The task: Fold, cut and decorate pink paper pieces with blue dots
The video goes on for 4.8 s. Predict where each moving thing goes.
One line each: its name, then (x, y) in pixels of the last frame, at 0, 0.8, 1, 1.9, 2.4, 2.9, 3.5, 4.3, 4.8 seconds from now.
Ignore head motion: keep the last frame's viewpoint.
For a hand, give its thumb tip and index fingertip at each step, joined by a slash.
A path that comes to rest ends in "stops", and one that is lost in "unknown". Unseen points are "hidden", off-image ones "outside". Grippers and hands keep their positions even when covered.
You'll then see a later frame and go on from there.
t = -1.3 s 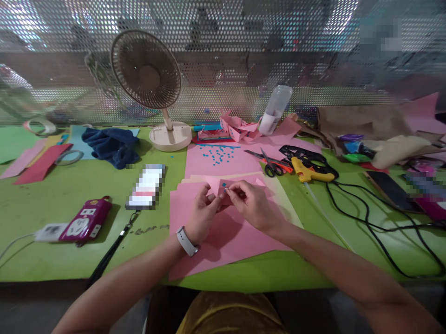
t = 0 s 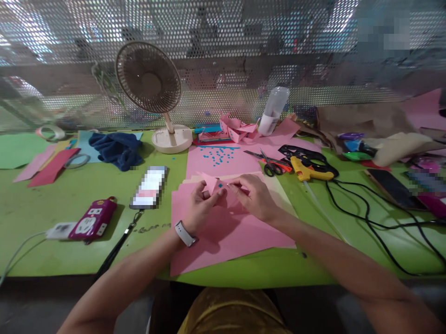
folded pink paper piece: (226, 193) (230, 189) (231, 189) (230, 183) stops
yellow hot glue gun: (304, 171) (304, 171) (304, 171) (317, 158) (276, 166) (259, 192) stops
left hand: (226, 191)/(217, 183) (229, 194)/(221, 184) (231, 195)/(226, 195) (225, 185)/(221, 192) (225, 186)/(218, 192) (224, 189)/(219, 194) (224, 189)/(222, 193) stops
right hand: (230, 186)/(228, 188) (233, 182)/(232, 184) (237, 176)/(234, 176) (321, 166)/(321, 153) (268, 178)/(265, 175) (255, 203)/(250, 204) stops

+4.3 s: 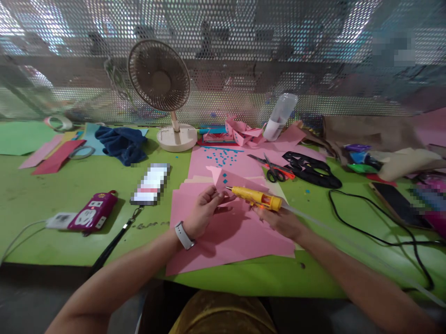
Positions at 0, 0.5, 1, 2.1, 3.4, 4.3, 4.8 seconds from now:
yellow hot glue gun: (259, 199) (259, 200) (259, 199) (259, 201) (262, 202) (312, 187) (300, 178)
right hand: (255, 208)/(252, 209) (254, 207)/(252, 208) (253, 208)/(253, 209) (254, 208)/(254, 209) (256, 210)/(262, 212) (281, 188)/(282, 184) (302, 187)/(296, 176)

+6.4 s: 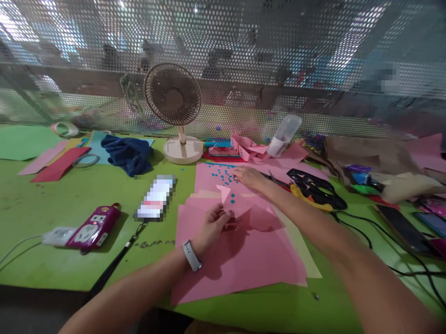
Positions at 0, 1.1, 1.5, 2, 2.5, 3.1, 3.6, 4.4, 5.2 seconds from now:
left hand: (238, 212)/(228, 213) (238, 212)/(228, 213) (238, 212)/(230, 213) (238, 212)/(229, 215) (242, 216)/(232, 215) (242, 217)/(231, 216) (242, 217)/(234, 215) (244, 219)/(236, 219) (242, 219)/(235, 219)
right hand: (235, 179)/(235, 180) (235, 177)/(232, 176) (236, 178)/(234, 178) (249, 171)/(253, 173) (238, 210)/(240, 213) (240, 208)/(242, 211) (248, 205)/(247, 198) (243, 213)/(243, 213) (244, 214)/(244, 214)

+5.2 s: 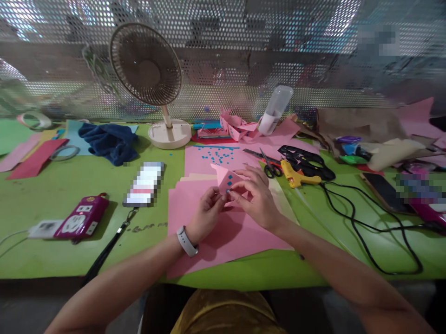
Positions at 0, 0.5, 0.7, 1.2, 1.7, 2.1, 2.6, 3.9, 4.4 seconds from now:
right hand: (232, 190)/(232, 190) (232, 191)/(233, 193) (232, 190)/(233, 192) (231, 192)/(232, 192) (232, 191)/(232, 195) (232, 189)/(233, 193) (234, 188)/(233, 191) (231, 191)/(233, 188) (238, 184)/(237, 180)

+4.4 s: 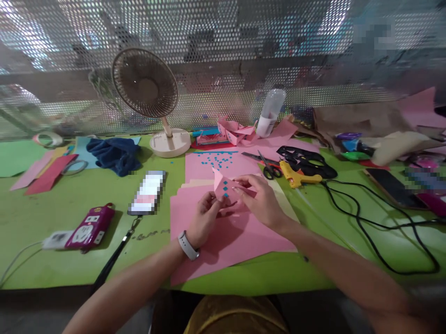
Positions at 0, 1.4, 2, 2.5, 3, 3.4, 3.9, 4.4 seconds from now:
folded pink paper piece: (227, 188) (216, 195) (222, 193) (212, 187) (212, 187) (216, 185) (214, 184) (212, 185)
small blue paper dot: (226, 196) (210, 205) (206, 192) (192, 185) (196, 185) (199, 183) (197, 183) (193, 185)
left hand: (227, 196)/(223, 201) (215, 189)/(215, 189) (235, 205)/(236, 205) (224, 194)/(221, 189) (223, 194)/(222, 191) (227, 195)/(225, 196) (224, 194)/(224, 195) (221, 192)/(221, 190)
right hand: (236, 188)/(234, 184) (227, 200)/(224, 191) (231, 190)/(230, 185) (218, 165)/(219, 158) (211, 172)/(211, 161) (218, 167)/(217, 160) (212, 172)/(210, 164) (223, 170)/(227, 161)

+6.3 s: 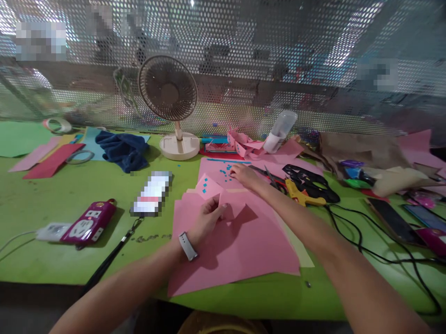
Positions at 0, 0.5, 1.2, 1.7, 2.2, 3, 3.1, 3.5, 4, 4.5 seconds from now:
yellow hot glue gun: (299, 195) (299, 195) (299, 195) (303, 196) (324, 183) (279, 210) (273, 214) stops
right hand: (232, 175)/(230, 176) (232, 173)/(230, 175) (261, 184)/(261, 186) (314, 205)/(303, 191) (295, 190)/(294, 185) unknown

